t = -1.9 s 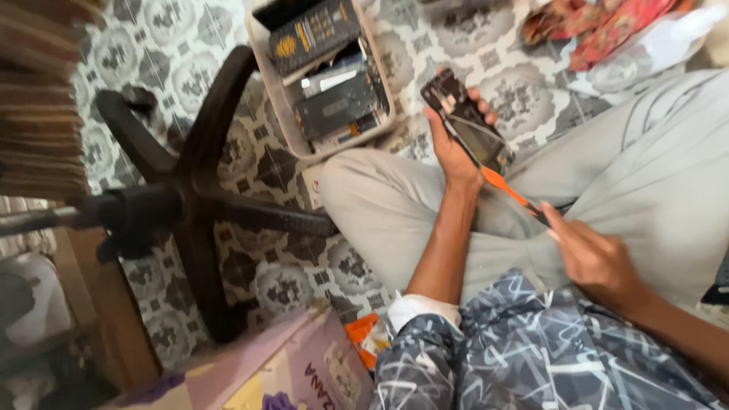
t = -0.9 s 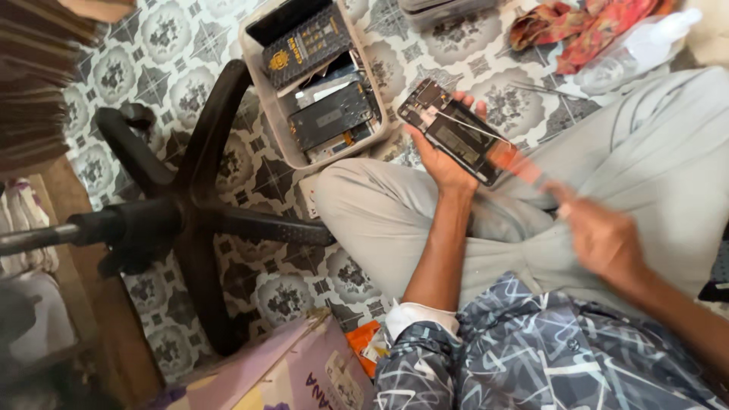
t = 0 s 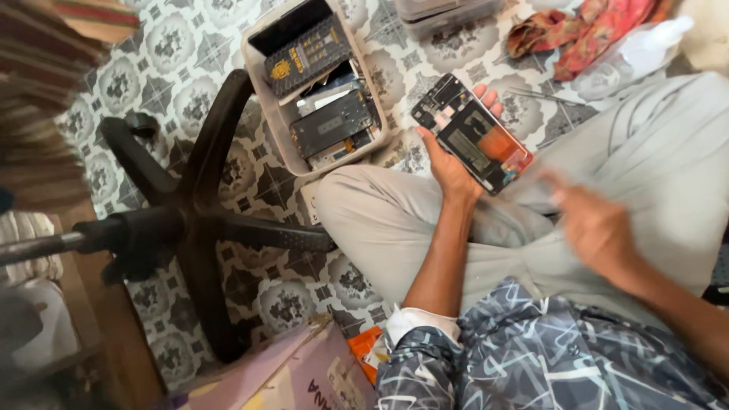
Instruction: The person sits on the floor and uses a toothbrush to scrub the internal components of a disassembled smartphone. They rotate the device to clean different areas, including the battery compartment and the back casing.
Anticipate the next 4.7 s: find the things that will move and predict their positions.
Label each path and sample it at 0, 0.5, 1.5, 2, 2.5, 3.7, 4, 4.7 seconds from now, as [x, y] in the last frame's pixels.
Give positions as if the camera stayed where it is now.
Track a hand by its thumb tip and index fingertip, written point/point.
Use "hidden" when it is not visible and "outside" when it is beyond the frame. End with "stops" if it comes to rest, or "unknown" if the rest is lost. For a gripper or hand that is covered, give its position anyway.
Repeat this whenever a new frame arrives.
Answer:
opened smartphone with exposed internals: [472, 134] [480, 133] [480, 136] [480, 130] [479, 131] [485, 128] [477, 131] [469, 120]
orange toothbrush: [529, 165] [533, 141] [517, 141] [524, 140] [536, 153] [561, 182] [539, 188] [541, 190]
left hand: [416, 125]/[466, 80] [421, 122]/[483, 84] [426, 128]/[489, 97] [429, 128]/[482, 99] [430, 126]/[476, 97] [433, 114]/[489, 86] [422, 123]/[475, 87] [409, 127]/[447, 83]
right hand: [572, 202]/[554, 183] [564, 179]/[553, 154] [550, 173]/[540, 153] [550, 173]/[543, 141] [566, 187]/[558, 155] [592, 219]/[586, 188] [584, 214]/[570, 185] [572, 219]/[556, 192]

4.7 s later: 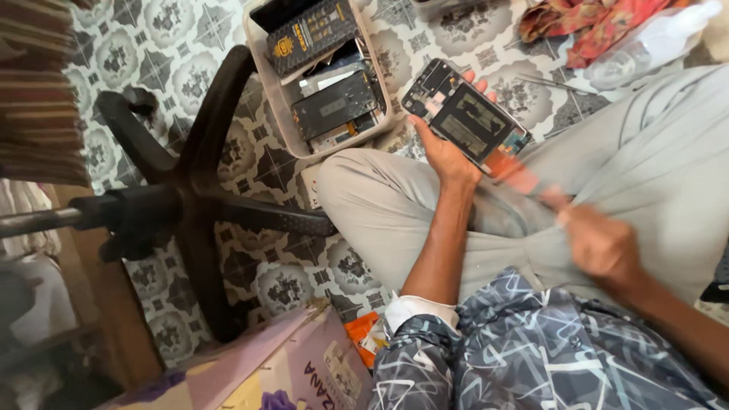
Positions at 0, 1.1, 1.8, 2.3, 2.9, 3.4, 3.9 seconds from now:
opened smartphone with exposed internals: [465, 116] [462, 127] [504, 132] [507, 133] [524, 142] [529, 144] [528, 146]
orange toothbrush: [536, 187] [531, 166] [562, 90] [573, 85] [567, 66] [555, 66] [569, 55]
left hand: [405, 123]/[443, 78] [404, 124]/[449, 81] [452, 112]/[515, 89] [456, 109]/[520, 88] [484, 113]/[528, 112] [489, 110]/[549, 111] [488, 113]/[546, 111]
right hand: [568, 215]/[551, 188] [562, 194]/[557, 174] [548, 151]/[552, 135] [552, 145]/[559, 132] [556, 120]/[560, 108] [557, 112]/[561, 113] [558, 106]/[561, 100]

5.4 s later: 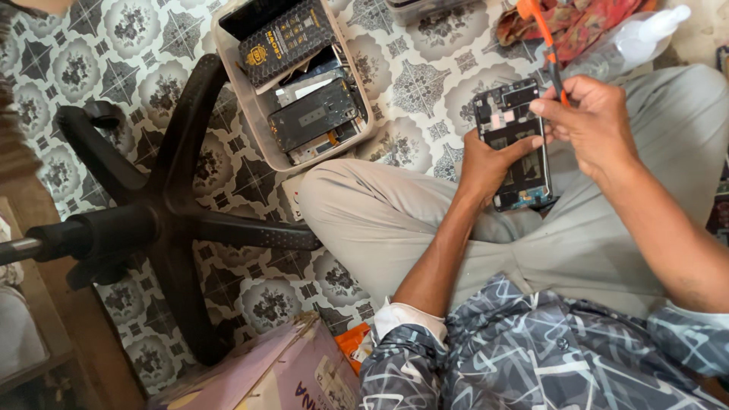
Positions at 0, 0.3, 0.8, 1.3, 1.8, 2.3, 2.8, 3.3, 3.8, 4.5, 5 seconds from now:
opened smartphone with exposed internals: [514, 145] [513, 143] [513, 143] [512, 143] [514, 140] [506, 138] [497, 134] [498, 135] [497, 134] [499, 138] [512, 147]
orange toothbrush: [551, 50] [552, 67] [550, 68] [559, 62] [557, 54] [557, 91] [563, 103] [525, 115] [538, 91] [537, 73] [536, 63]
left hand: [538, 141]/[533, 124] [539, 140]/[532, 125] [538, 139]/[531, 127] [537, 141]/[528, 128] [544, 139]/[503, 103] [535, 129]/[500, 104] [525, 124]/[487, 101] [523, 123]/[489, 107] [520, 123]/[489, 110] [521, 126]/[495, 115] [538, 139]/[512, 120]
right hand: [537, 104]/[545, 99] [549, 103]/[548, 105] [546, 119]/[545, 109] [545, 117]/[552, 113] [545, 117]/[553, 114] [556, 140]/[559, 134] [555, 152]/[553, 148] [534, 153]/[541, 149] [534, 142]/[534, 138] [535, 124]/[538, 122] [535, 108]/[540, 110]

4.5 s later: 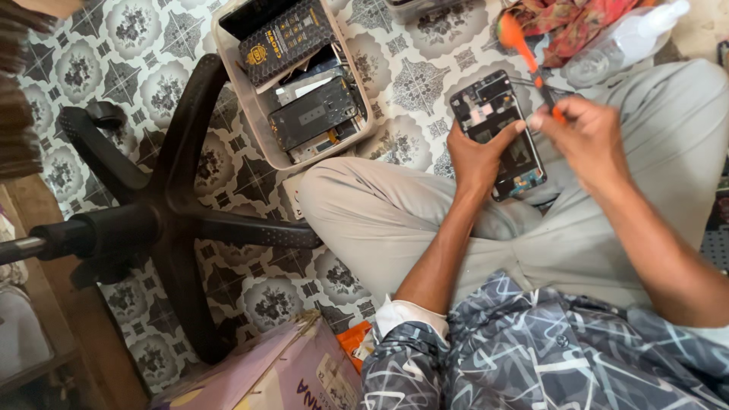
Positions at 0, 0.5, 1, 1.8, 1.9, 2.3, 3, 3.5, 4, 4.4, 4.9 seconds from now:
opened smartphone with exposed internals: [498, 136] [511, 145] [521, 137] outside outside hidden hidden hidden hidden hidden hidden
orange toothbrush: [535, 71] [546, 58] [602, 91] outside outside outside [532, 112] [511, 57] [470, 82] stops
black phone casing: [313, 114] [313, 114] [313, 114] [313, 114] [313, 114] [313, 114] [325, 112] [397, 106] [470, 118] [464, 115] [473, 137]
thin metal tweezers: [527, 83] [527, 83] [527, 83] [527, 83] [527, 83] [527, 83] [527, 83] [527, 83] [531, 88] [534, 93] [523, 121]
left hand: [519, 124]/[493, 112] [536, 137]/[511, 118] [504, 107]/[511, 100] [513, 107]/[542, 92] [510, 106]/[536, 90] [509, 104]/[519, 96] [327, 120]/[305, 95] [378, 100]/[393, 90] [447, 116]/[454, 105] [447, 118]/[448, 101] [399, 108]/[460, 79]
right hand: [534, 122]/[536, 120] [534, 106]/[539, 108] [567, 150]/[564, 144] outside outside outside [544, 146]/[542, 147] [512, 109]/[509, 99] [527, 97]/[528, 79] [534, 108]/[532, 109] [529, 138]/[524, 138]

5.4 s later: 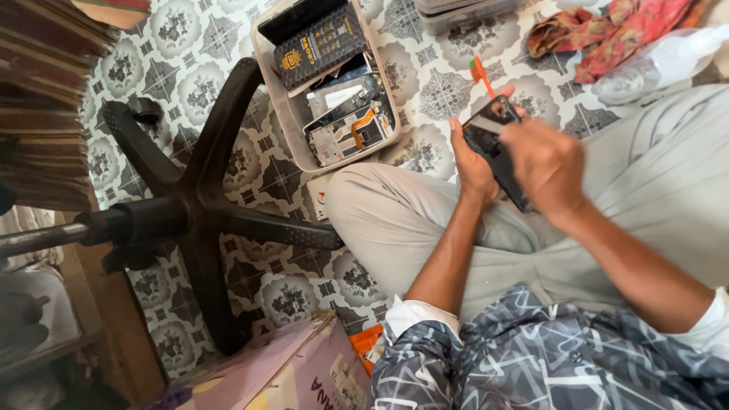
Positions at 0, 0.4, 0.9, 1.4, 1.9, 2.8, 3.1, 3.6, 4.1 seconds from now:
black phone casing: [505, 153] [507, 153] [502, 153] [506, 152] [504, 155] [507, 151] [489, 145] [504, 153] [483, 149]
thin metal tweezers: [492, 126] [510, 113] [483, 135] [500, 122] [508, 115] [506, 152] [497, 176] [488, 131] [470, 140]
left hand: [449, 117]/[508, 95] [450, 117]/[503, 99] [450, 127]/[502, 98] [451, 119]/[504, 98] [448, 122]/[505, 98] [445, 105]/[512, 93] [436, 102]/[506, 83] [452, 105]/[519, 93] [437, 103]/[505, 87]
right hand: [514, 131]/[510, 131] [517, 128]/[510, 134] [516, 135]/[512, 137] [514, 132]/[509, 136] [513, 133]/[508, 141] [522, 166]/[515, 158] [522, 187]/[511, 173] [511, 143]/[505, 136] [512, 156]/[497, 139]

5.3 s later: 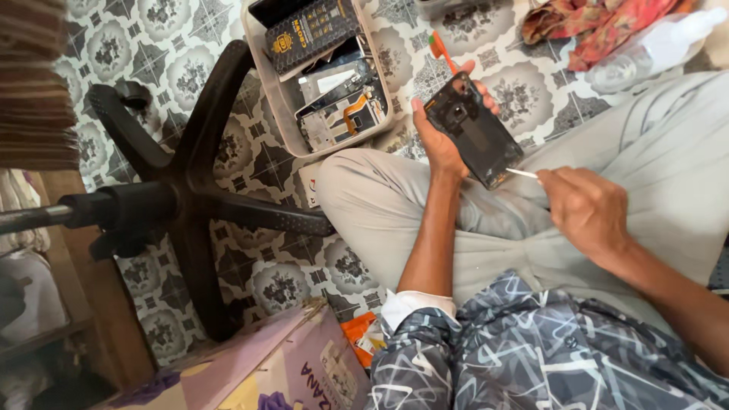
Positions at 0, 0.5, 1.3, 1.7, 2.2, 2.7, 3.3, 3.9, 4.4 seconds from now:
black phone casing: [474, 130] [477, 131] [492, 130] [495, 134] [497, 133] [496, 143] [497, 137] [497, 139] [508, 142]
thin metal tweezers: [527, 174] [541, 165] [540, 149] [536, 142] [523, 112] [523, 123] [483, 124] [477, 127] [511, 102]
left hand: [413, 95]/[475, 68] [412, 96]/[476, 70] [431, 93]/[493, 75] [436, 95]/[498, 76] [444, 103]/[498, 85] [433, 107]/[489, 81] [439, 109]/[499, 82] [443, 108]/[502, 82] [448, 108]/[501, 91]
right hand: [544, 194]/[537, 197] [550, 180]/[543, 174] [554, 157]/[548, 150] [552, 153]/[546, 143] [544, 138]/[540, 135] [537, 125]/[530, 122] [503, 132]/[497, 125] [509, 126]/[502, 128] [517, 119]/[511, 115]

